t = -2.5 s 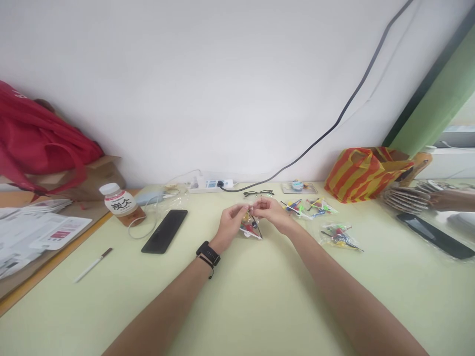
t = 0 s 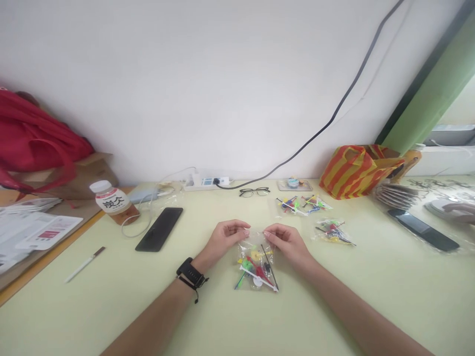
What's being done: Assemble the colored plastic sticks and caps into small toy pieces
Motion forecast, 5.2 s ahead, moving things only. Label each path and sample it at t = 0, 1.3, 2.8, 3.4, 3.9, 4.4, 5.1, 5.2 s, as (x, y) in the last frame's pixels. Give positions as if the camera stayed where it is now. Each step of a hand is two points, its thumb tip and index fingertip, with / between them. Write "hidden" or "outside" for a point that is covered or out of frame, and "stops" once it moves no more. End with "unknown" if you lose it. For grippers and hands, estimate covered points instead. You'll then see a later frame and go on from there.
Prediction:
clear plastic parts bag: (256, 263) (256, 256) (258, 255) (260, 256) (260, 254) (258, 251) stops
left hand: (251, 233)/(251, 231) (247, 232)/(248, 227) (250, 230)/(249, 233) (247, 231)/(249, 227) (249, 233)/(250, 223) (242, 230)/(248, 228) stops
right hand: (264, 233)/(263, 237) (268, 232)/(266, 228) (269, 228)/(268, 231) (271, 229)/(267, 225) (270, 231)/(267, 224) (270, 230)/(268, 227) stops

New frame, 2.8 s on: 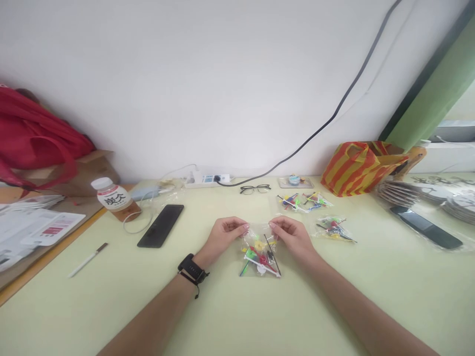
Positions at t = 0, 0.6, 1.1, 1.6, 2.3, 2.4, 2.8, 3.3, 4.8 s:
left hand: (250, 227)/(249, 230) (248, 228)/(249, 224) (250, 230)/(250, 220) (243, 227)/(248, 225) (250, 227)/(250, 225) (246, 228)/(249, 225) (252, 229)/(250, 225) (260, 237)/(259, 239) (254, 234)/(253, 227)
right hand: (270, 225)/(269, 228) (272, 226)/(268, 222) (271, 228)/(268, 221) (271, 227)/(269, 224) (271, 224)/(269, 227) (271, 225)/(268, 226) (275, 227)/(270, 227) (265, 238)/(267, 243) (270, 235)/(269, 243)

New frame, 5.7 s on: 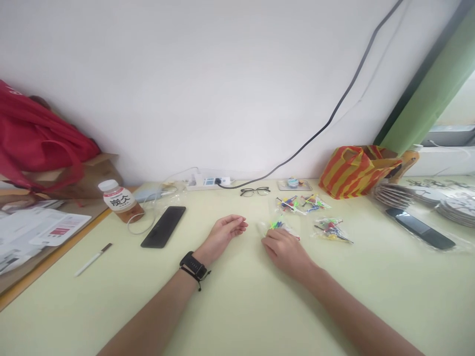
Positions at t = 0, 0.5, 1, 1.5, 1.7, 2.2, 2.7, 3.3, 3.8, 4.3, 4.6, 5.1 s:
clear plastic parts bag: (276, 229) (301, 221) (306, 227) (306, 227) (306, 227) (306, 227) (320, 229) (319, 232) (279, 233) (263, 242) (262, 244) (276, 234)
left hand: (244, 219)/(245, 222) (246, 222)/(247, 224) (256, 236)/(261, 230) (255, 243)/(251, 221) (254, 240)/(247, 219) (253, 240)/(247, 220) unknown
right hand: (267, 241)/(269, 252) (278, 233)/(277, 232) (248, 269)/(241, 245) (263, 242)/(267, 222) (263, 243)/(265, 221) (264, 245)/(259, 239) (285, 227)/(281, 217) (278, 227)/(281, 208) (289, 223)/(296, 235) (279, 233)/(286, 241) (274, 227)/(275, 232) (291, 215)/(289, 214)

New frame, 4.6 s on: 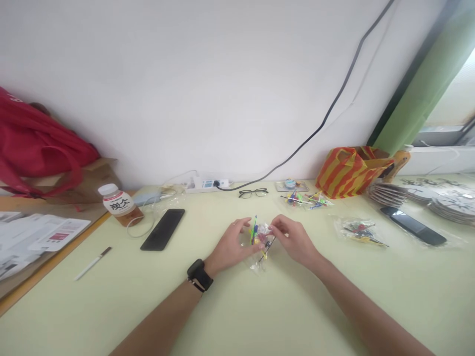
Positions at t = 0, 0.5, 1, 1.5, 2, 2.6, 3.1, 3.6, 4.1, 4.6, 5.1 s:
clear plastic parts bag: (260, 243) (273, 233) (287, 219) (228, 210) (211, 200) stops
green round cap: hidden hidden (250, 260) (250, 260) (253, 259) (230, 217) (232, 220) (222, 225) (221, 224) hidden hidden
green plastic stick: hidden hidden (244, 266) (244, 266) (251, 260) (232, 219) (234, 219) (246, 240) (253, 231) stops
white round cap: hidden hidden (270, 256) (270, 256) hidden hidden hidden hidden hidden (234, 226) (236, 229)
white plastic stick: hidden hidden (278, 254) (278, 254) (278, 254) (278, 254) (278, 254) (278, 254) (251, 235) (233, 223) (246, 221)
left hand: (262, 245)/(254, 221) (264, 247)/(263, 239) (263, 245)/(262, 240) (223, 212)/(211, 205) (225, 215)/(223, 209) (229, 221)/(230, 210) (231, 224)/(232, 221) (225, 226)/(224, 223) (228, 223)/(230, 221) (233, 229)/(237, 225) (237, 233)/(236, 232)
right hand: (272, 227)/(273, 232) (288, 215)/(285, 214) (315, 203)/(309, 202) (267, 235)/(260, 224) (261, 259)/(262, 268) (230, 220)/(235, 224) (231, 226)/(234, 223) (268, 251)/(267, 244) (272, 228)/(272, 229) (236, 225)/(236, 223) (246, 232)/(245, 226)

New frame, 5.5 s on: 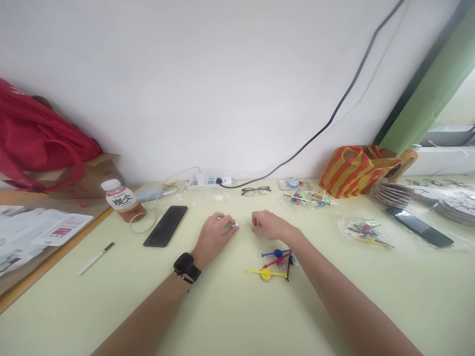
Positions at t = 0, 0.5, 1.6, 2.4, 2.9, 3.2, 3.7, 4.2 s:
blue round cap: (278, 253) (276, 253) (236, 234) (224, 226) stops
blue plastic stick: (275, 254) (273, 254) (251, 214) (264, 222) (264, 222) (264, 222) (264, 222) hidden
black round cap: (292, 259) (292, 259) (292, 259) (291, 253) (292, 233) (292, 226) (282, 204) (239, 219)
black plastic stick: (289, 265) (289, 265) (289, 265) (294, 262) (294, 239) (294, 229) (282, 206) (240, 224)
red round cap: (279, 261) (279, 261) (279, 261) (279, 261) (286, 243) (279, 234) stops
red plastic stick: (275, 262) (275, 262) (275, 262) (275, 262) (284, 245) (276, 237) stops
left hand: (236, 227)/(236, 226) (235, 227)/(239, 221) (240, 236)/(235, 239) (222, 223)/(226, 219) (229, 228)/(236, 220) (229, 229)/(236, 219) (235, 226)/(236, 214) (236, 226)/(236, 220)
right hand: (255, 232)/(255, 230) (283, 265)/(281, 252) (252, 222)/(248, 221) (298, 257)/(296, 252) (300, 238)/(299, 232) (298, 230)/(299, 226) (274, 210)/(281, 206) (243, 216)/(236, 221)

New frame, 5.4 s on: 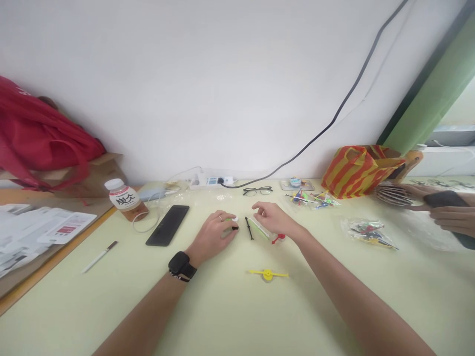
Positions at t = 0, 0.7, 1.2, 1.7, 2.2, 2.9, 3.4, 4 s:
green plastic stick: (259, 230) (251, 230) (247, 234) stops
red round cap: (281, 235) (281, 235) (281, 234) (269, 229) (243, 224) (236, 236) (227, 232) (226, 232)
red plastic stick: (276, 239) (276, 239) (283, 234) (270, 229) (245, 219) (255, 218) (257, 222) hidden
yellow stick with round cap: (267, 275) (267, 275) (267, 275) (267, 275) (267, 275) (267, 275) (272, 270) (246, 225)
left hand: (236, 230)/(240, 228) (235, 230)/(242, 217) (237, 230)/(238, 212) (239, 231)/(239, 210) (241, 231)/(247, 226) (235, 240)/(239, 239) (229, 233)/(230, 234) (242, 230)/(247, 224)
right hand: (256, 216)/(252, 209) (253, 232)/(252, 230) (291, 239)/(283, 234) (273, 235)/(272, 232) (244, 228)/(244, 226) (256, 235)/(261, 236) (270, 270)/(265, 268) (247, 223)/(247, 223)

